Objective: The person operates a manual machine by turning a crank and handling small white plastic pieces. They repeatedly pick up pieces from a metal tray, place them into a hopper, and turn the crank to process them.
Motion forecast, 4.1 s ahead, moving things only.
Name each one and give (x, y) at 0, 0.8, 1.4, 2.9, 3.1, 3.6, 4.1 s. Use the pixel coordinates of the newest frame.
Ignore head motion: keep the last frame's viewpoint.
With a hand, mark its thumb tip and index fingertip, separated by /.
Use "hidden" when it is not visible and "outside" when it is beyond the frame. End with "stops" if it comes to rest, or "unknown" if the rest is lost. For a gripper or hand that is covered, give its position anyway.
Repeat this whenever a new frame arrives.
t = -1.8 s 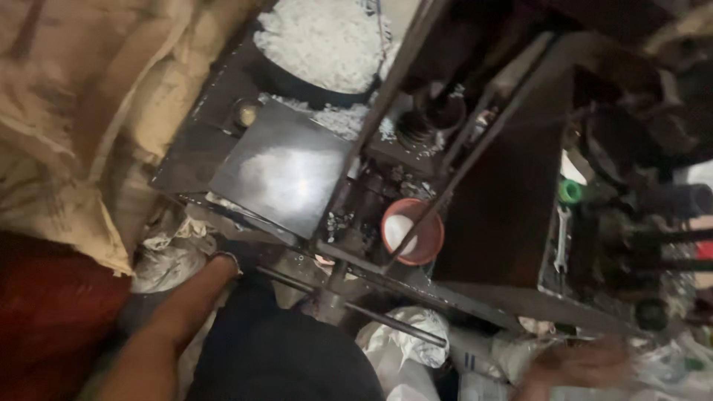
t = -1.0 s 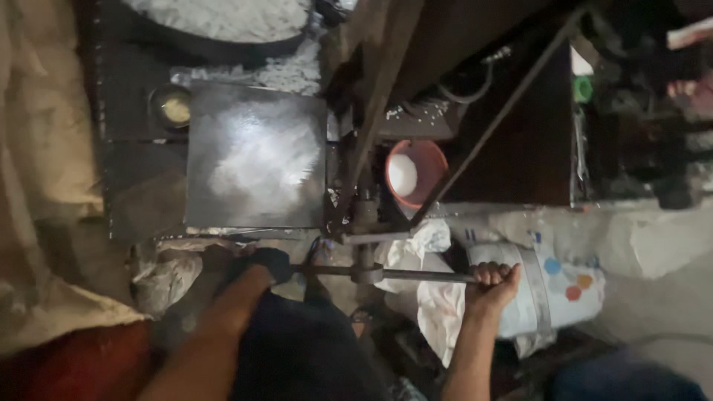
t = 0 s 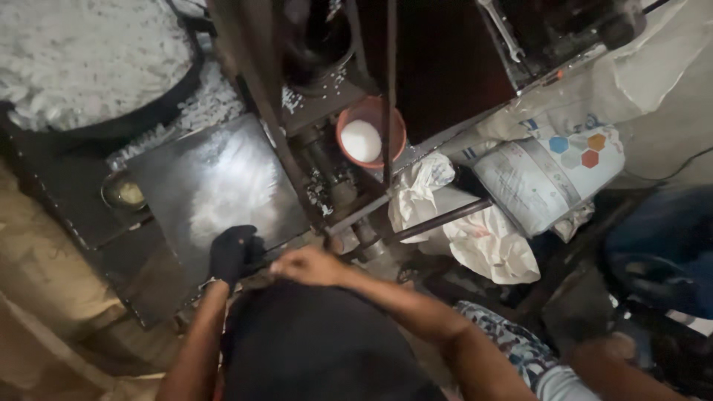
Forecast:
steel mold block: hidden hidden (228, 184) (223, 200) stops
steel mold side plate: hidden hidden hidden hidden hidden (246, 212) (262, 189)
left hand: (247, 232)/(255, 231) (281, 143)/(263, 124) (241, 202)/(203, 186) (186, 224)/(199, 215) (189, 234)/(201, 225) (229, 259)/(219, 241) (272, 201)/(258, 188)
right hand: (280, 269)/(285, 271) (317, 122)/(310, 125) (311, 116)/(313, 110) (388, 215)/(350, 203) (246, 240)/(256, 196) (237, 233)/(253, 179) (308, 209)/(306, 201)

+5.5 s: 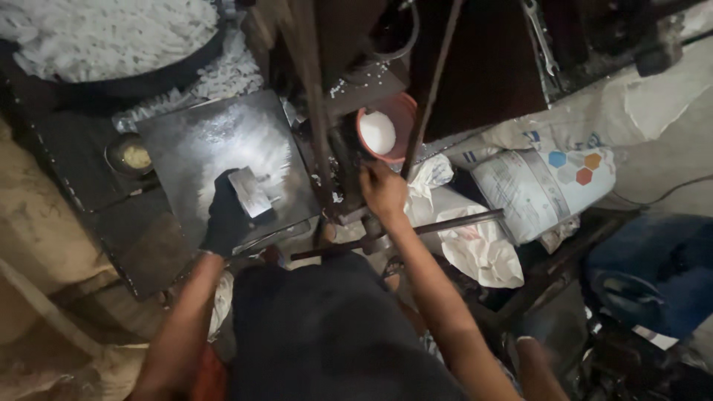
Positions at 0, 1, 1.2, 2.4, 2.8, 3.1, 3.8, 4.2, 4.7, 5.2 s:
steel mold block: (250, 193) (277, 179) (280, 178) (247, 180) (234, 186) (238, 180) (224, 180) (233, 190) (235, 182) (235, 182)
white molded plastic piece: hidden hidden hidden (266, 193) (281, 195) (235, 104) hidden hidden hidden hidden
left hand: (256, 206)/(240, 175) (286, 190)/(279, 152) (289, 195)/(281, 154) (231, 169)/(227, 165) (205, 200)/(198, 190) (240, 221)/(203, 189) (244, 209)/(195, 181) (243, 198)/(222, 189) (294, 194)/(292, 180) (306, 130)/(296, 124)
right hand: (364, 169)/(366, 163) (366, 164)/(368, 158) (367, 167)/(368, 159) (279, 197)/(277, 199) (289, 191)/(284, 194) (240, 98)/(238, 100) (246, 169)/(211, 145) (239, 175)/(227, 169) (354, 173)/(356, 172) (368, 166)/(371, 163)

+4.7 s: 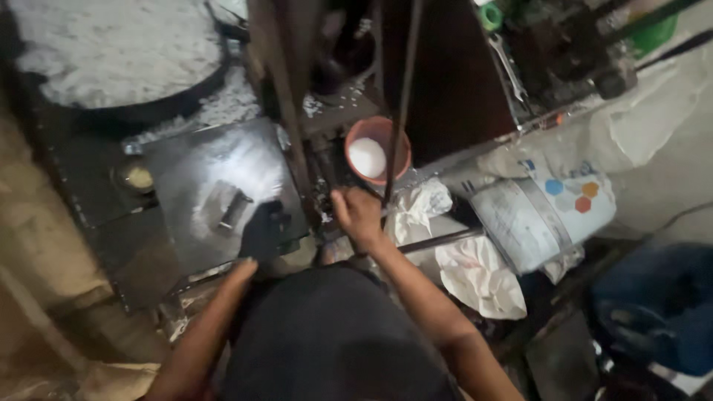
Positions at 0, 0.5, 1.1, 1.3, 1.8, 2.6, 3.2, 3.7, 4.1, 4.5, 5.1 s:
steel mold block: (224, 207) (224, 207) (224, 207) (222, 204) (240, 190) (272, 126) (288, 133) (302, 139) stops
left hand: (279, 219)/(277, 206) (291, 159)/(282, 154) (222, 248)/(212, 235) (202, 224)/(196, 215) (250, 212)/(221, 185) (278, 140)/(267, 131) (289, 145)/(284, 130) (234, 232)/(237, 226) (249, 293)/(246, 281) (300, 294)/(289, 285) (300, 299)/(292, 271)
right hand: (330, 198)/(333, 197) (345, 191)/(349, 189) (257, 228)/(272, 192) (240, 225)/(260, 196) (317, 215)/(315, 210) (343, 183)/(348, 181) (344, 185)/(348, 186) (402, 249)/(407, 237) (348, 259)/(349, 262) (453, 227)/(435, 219) (449, 199)/(456, 210)

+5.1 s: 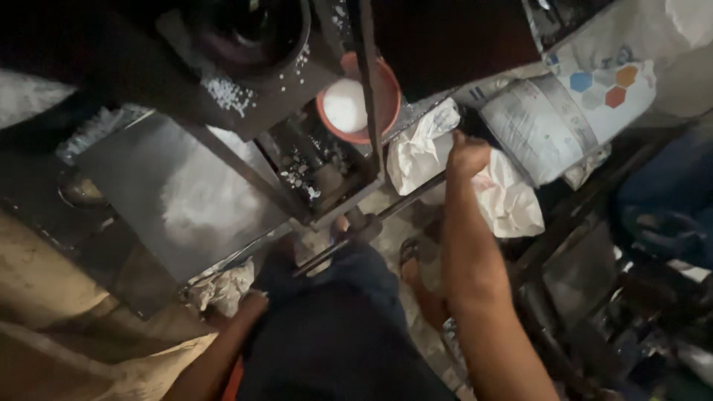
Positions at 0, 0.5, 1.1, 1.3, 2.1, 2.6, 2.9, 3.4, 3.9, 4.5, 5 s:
metal crank bar: (365, 226) (379, 214) (377, 226) stops
left hand: (311, 271)/(296, 243) (303, 208)/(295, 190) (311, 177)/(316, 164) (298, 166)/(311, 171) (307, 172)/(310, 170) (305, 169)/(314, 169) (305, 169)/(314, 168) (305, 170)/(312, 166) (303, 168)/(312, 169) (302, 187)/(292, 174) (302, 254)/(290, 237)
right hand: (458, 131)/(468, 142) (464, 116)/(470, 121) outside outside outside outside outside outside outside outside (706, 2)/outside

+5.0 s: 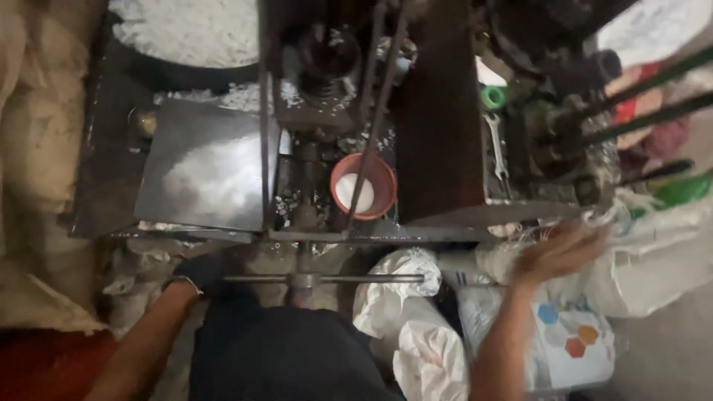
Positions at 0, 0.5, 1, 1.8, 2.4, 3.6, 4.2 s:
steel mold block: (286, 143) (286, 143) (286, 143) (286, 143) (268, 139) (213, 166) (208, 167)
left hand: (229, 279)/(232, 261) (224, 286)/(223, 283) (234, 275)/(234, 271) (173, 200)/(146, 186) (278, 168)/(268, 142) (212, 185)/(192, 157) (209, 184)/(188, 161)
right hand: (577, 231)/(609, 227) (437, 264)/(430, 273) (425, 269)/(406, 280) (181, 269)/(185, 265) (335, 152)/(337, 150) (321, 146)/(321, 149) (318, 148)/(319, 148)

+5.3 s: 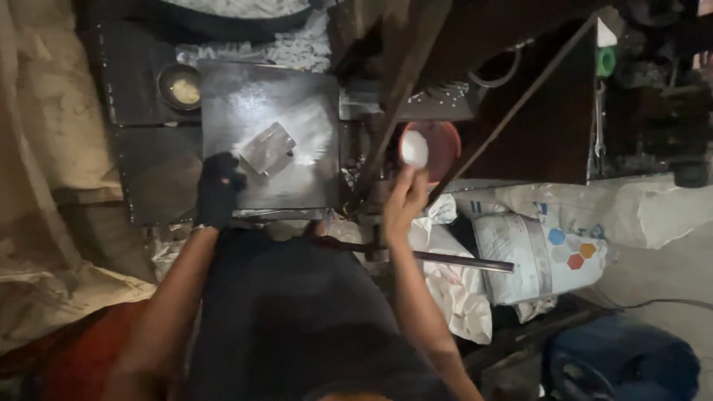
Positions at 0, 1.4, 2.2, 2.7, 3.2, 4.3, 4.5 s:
steel mold block: (267, 149) (267, 149) (267, 142) (286, 169) (320, 155) (266, 150) (269, 144)
left hand: (244, 170)/(239, 168) (336, 127)/(331, 107) (266, 163)/(263, 116) (282, 158)/(290, 145) (322, 187)/(314, 125) (256, 136)/(258, 115) (259, 130)/(258, 121)
right hand: (403, 170)/(400, 171) (398, 170)/(401, 166) (401, 172)/(406, 161) (397, 168)/(400, 168) (396, 168)/(400, 167) (333, 188)/(333, 181) (286, 166)/(287, 166)

